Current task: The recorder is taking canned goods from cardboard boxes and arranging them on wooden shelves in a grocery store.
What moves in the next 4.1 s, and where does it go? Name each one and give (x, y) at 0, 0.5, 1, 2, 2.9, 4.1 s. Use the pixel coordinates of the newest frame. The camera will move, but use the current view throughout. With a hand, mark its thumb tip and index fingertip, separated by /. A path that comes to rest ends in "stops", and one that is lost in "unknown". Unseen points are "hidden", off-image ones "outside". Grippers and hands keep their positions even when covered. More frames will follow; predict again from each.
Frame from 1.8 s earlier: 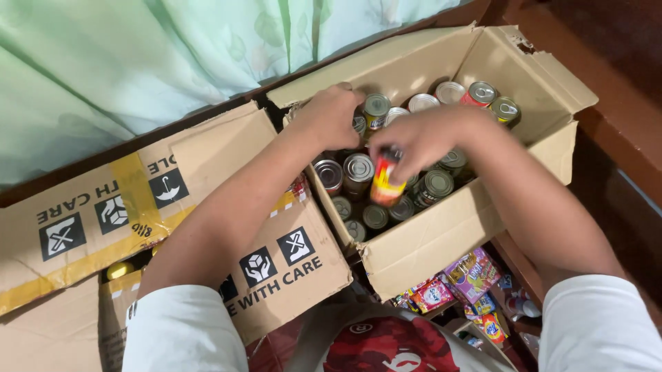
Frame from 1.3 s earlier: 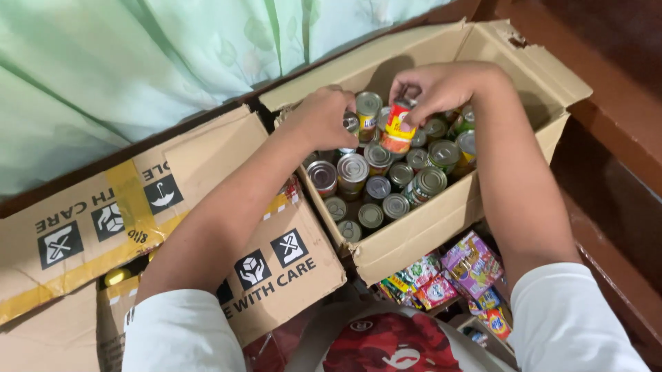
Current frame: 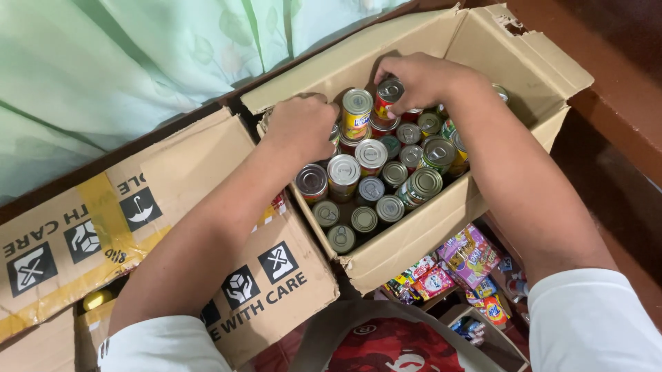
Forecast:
yellow Argentina corned beef can: (341, 240) (341, 240) (341, 240) (330, 226) (356, 156) (319, 91)
left hand: (324, 148)/(323, 124) (329, 145)/(328, 117) (332, 143)/(328, 113) (320, 127)/(323, 94) (329, 119)/(325, 102) (325, 103)/(316, 78)
right hand: (395, 116)/(378, 82) (405, 110)/(413, 73) (374, 145)/(382, 140) (345, 212)/(350, 209) (360, 134)/(369, 125) (338, 215)/(340, 212)

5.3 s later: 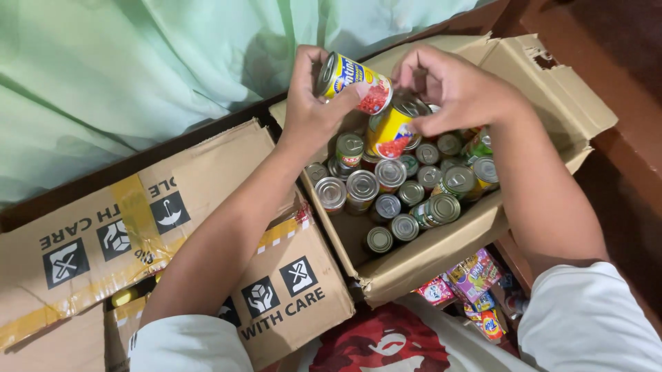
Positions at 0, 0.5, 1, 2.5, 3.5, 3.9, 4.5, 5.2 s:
yellow Argentina corned beef can: (354, 85) (378, 81) (411, 46) (397, 44) (431, 30) outside outside outside
yellow Argentina corned beef can: (395, 126) (372, 132) (386, 105) (377, 102) (407, 97) (604, 123) outside outside
left hand: (359, 87)/(330, 61) (383, 95)/(363, 69) (404, 139)/(373, 79) (394, 115)/(372, 75) (413, 89)/(405, 66) (656, 120)/outside outside outside
right hand: (412, 132)/(404, 93) (373, 132)/(368, 71) (394, 102)/(396, 57) (390, 94)/(394, 49) (429, 91)/(430, 39) (658, 124)/outside outside outside

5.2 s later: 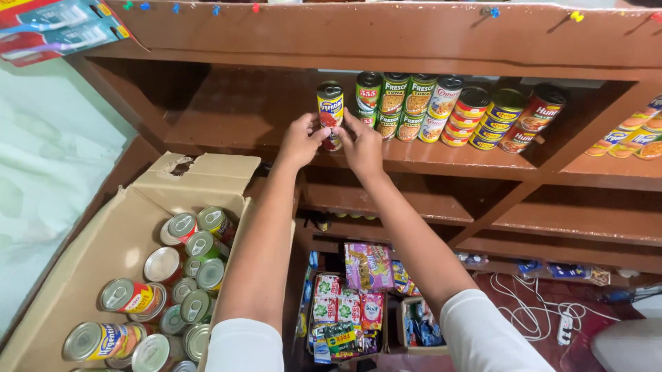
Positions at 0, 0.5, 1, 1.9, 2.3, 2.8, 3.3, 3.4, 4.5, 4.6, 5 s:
yellow Argentina corned beef can: (330, 104) (333, 102) (331, 98) (337, 93) (344, 91) (343, 90) (342, 90) (342, 89) (346, 100) stops
yellow Argentina corned beef can: (332, 137) (334, 135) (333, 131) (339, 126) (344, 124) (343, 123) (342, 124) (342, 123) (347, 130) stops
left hand: (329, 131)/(325, 117) (331, 127)/(327, 112) (330, 136)/(323, 116) (334, 134)/(324, 125) (338, 133)/(327, 124) (337, 133)/(328, 124) (338, 136)/(327, 124) (338, 136)/(327, 124) (339, 135)/(324, 124) (337, 133)/(317, 120) (217, 175)/(226, 160)
right hand: (334, 128)/(345, 106) (339, 124)/(345, 110) (340, 135)/(349, 131) (345, 143)/(350, 132) (346, 146)/(353, 133) (345, 147)/(352, 134) (345, 147)/(352, 132) (345, 147)/(352, 132) (349, 148)/(355, 136) (351, 151)/(355, 139) (355, 162)/(356, 148)

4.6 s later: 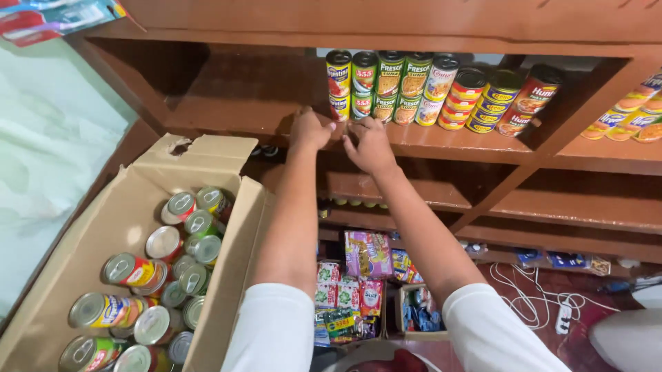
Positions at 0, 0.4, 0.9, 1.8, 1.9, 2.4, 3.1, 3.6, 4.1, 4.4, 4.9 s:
yellow Argentina meat loaf can: (206, 251) (206, 251) (206, 251) (206, 251) (206, 251) (209, 266) (161, 233) (161, 229) (175, 238) (173, 241) (170, 249)
yellow Argentina meat loaf can: (101, 311) (101, 311) (101, 311) (101, 311) (101, 311) (101, 311) (101, 311) (105, 327) (132, 291) (98, 257) (108, 242)
left hand: (333, 124)/(314, 110) (209, 160)/(218, 146) outside outside outside/(77, 370) (194, 273)/(176, 259) (139, 239)/(121, 218) (104, 337)/(80, 317) (109, 297)/(103, 276) (71, 252)/(67, 248) (101, 266)/(95, 227)
right hand: (346, 142)/(350, 129) (349, 153)/(351, 138) (148, 215)/(153, 197) (105, 207)/(118, 203) (99, 219)/(109, 212) (182, 197)/(184, 194) (146, 237)/(147, 229) (155, 264)/(158, 238) (176, 274)/(157, 247) (170, 277)/(150, 236) (168, 289)/(140, 250)

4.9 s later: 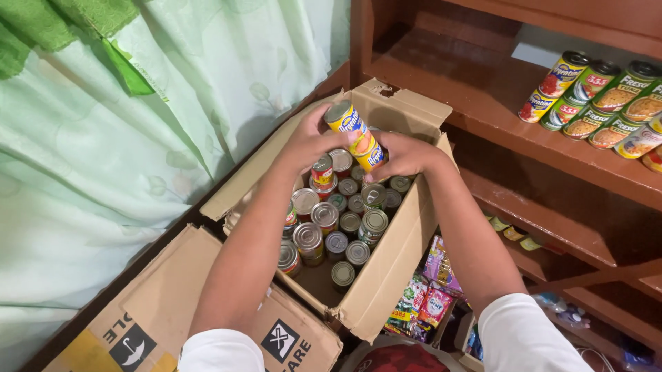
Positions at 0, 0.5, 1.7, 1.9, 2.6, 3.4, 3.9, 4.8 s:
yellow Argentina meat loaf can: (369, 155) (375, 141) (375, 146) (377, 154) outside outside outside outside
yellow Argentina meat loaf can: (349, 126) (346, 110) (382, 93) (386, 101) outside outside outside outside
left hand: (353, 138)/(352, 109) (360, 130)/(352, 109) (383, 156)/(376, 120) (392, 153)/(383, 117) (620, 197)/(655, 145) outside outside outside
right hand: (368, 182)/(353, 145) (372, 163)/(378, 144) (388, 100)/(385, 83) (389, 105)/(383, 90) outside outside outside outside

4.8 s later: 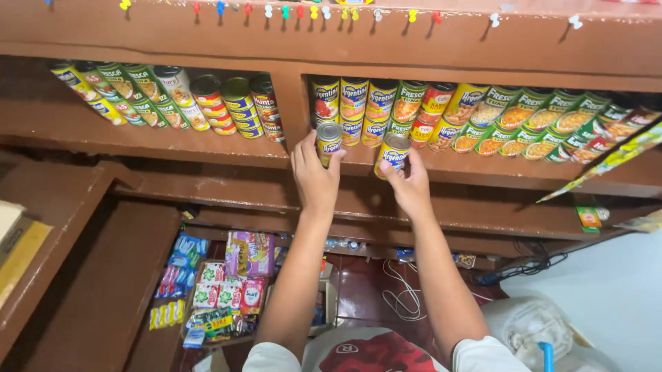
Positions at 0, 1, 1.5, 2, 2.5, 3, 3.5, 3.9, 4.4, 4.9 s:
yellow Argentina meat loaf can: (392, 156) (348, 188) (329, 180) (331, 183) (335, 185) (328, 190) (326, 193) (322, 189) (339, 187) (353, 188)
yellow Argentina meat loaf can: (354, 99) (373, 96) (368, 100) (369, 122) (397, 153) (410, 151) stops
yellow Argentina meat loaf can: (352, 131) (352, 131) (352, 131) (352, 131) (352, 131) (352, 120) (369, 135) (377, 159) (359, 226) (368, 224)
left hand: (344, 151)/(314, 130) (353, 190)/(351, 176) (354, 185)/(340, 175) (354, 187)/(342, 178) (357, 190)/(345, 180) (347, 197)/(336, 186) (345, 200)/(334, 188) (339, 191)/(332, 181) (330, 177)/(338, 165) (355, 185)/(349, 171)
right hand: (384, 163)/(391, 146) (373, 104)/(385, 73) (366, 106)/(382, 93) (373, 131)/(395, 123) (400, 153)/(416, 147) (345, 135)/(351, 111) (361, 156)/(376, 151) (367, 172)/(389, 160) (360, 219)/(364, 189) (357, 215)/(367, 195)

